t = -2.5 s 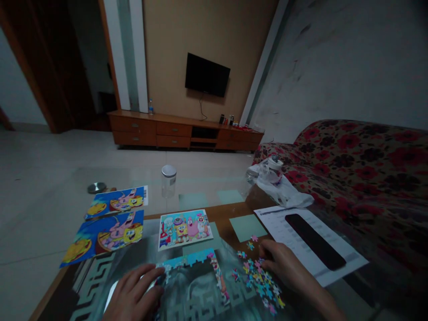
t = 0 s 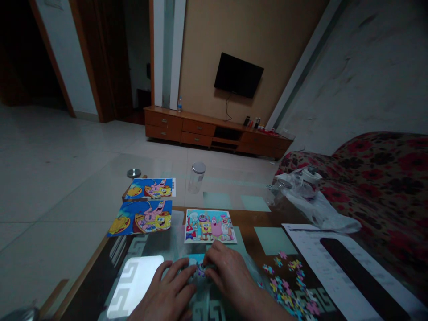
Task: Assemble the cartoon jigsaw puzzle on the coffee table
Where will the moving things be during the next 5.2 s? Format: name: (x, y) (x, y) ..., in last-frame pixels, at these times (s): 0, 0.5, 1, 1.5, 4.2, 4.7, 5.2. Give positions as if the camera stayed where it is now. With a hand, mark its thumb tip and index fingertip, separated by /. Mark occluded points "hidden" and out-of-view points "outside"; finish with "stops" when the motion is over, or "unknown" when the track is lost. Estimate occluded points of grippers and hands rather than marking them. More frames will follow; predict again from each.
left hand: (175, 302)/(195, 290) (179, 301)/(198, 288) stops
right hand: (212, 272)/(205, 269) (208, 278)/(204, 270) (210, 278)/(207, 271) (214, 273)/(212, 271) (326, 276)/(316, 276) (283, 291)/(276, 290) (272, 299)/(265, 296)

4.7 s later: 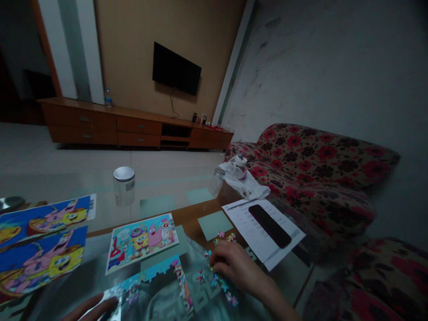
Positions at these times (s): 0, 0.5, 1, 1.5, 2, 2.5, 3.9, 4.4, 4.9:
red and teal jigsaw piece: (212, 267) (206, 270) (185, 278) (159, 289) (128, 301) (114, 310) outside outside outside
right hand: (217, 266)/(211, 268) (209, 278)/(201, 279) (212, 276)/(203, 275) (178, 284)/(172, 288) (137, 298)/(125, 307) (123, 299)/(109, 307) outside/(116, 317) outside/(112, 317) (125, 319)/outside

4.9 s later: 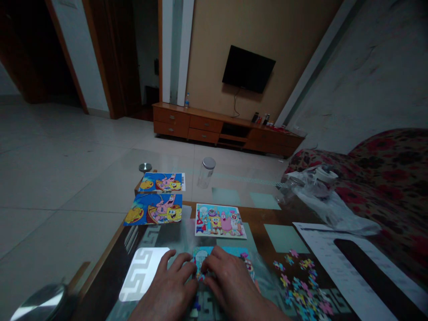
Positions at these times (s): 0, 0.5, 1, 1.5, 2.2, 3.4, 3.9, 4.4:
red and teal jigsaw piece: (201, 277) (201, 278) (201, 278) (203, 281) (203, 287) stops
right hand: (210, 280)/(202, 276) (210, 280)/(203, 274) (211, 281)/(204, 273) (213, 288)/(205, 279) (213, 297)/(205, 284) (211, 297)/(204, 285) (207, 300)/(202, 286) (210, 287)/(206, 292)

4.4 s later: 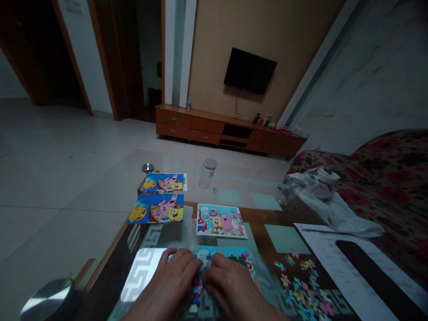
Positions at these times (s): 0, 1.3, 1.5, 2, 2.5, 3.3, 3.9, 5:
right hand: (211, 284)/(207, 290) (221, 293)/(212, 289) (220, 293)/(209, 286) (212, 288)/(206, 283) (219, 289)/(208, 280) (208, 298)/(202, 280) (207, 298)/(204, 281) (208, 299)/(206, 285)

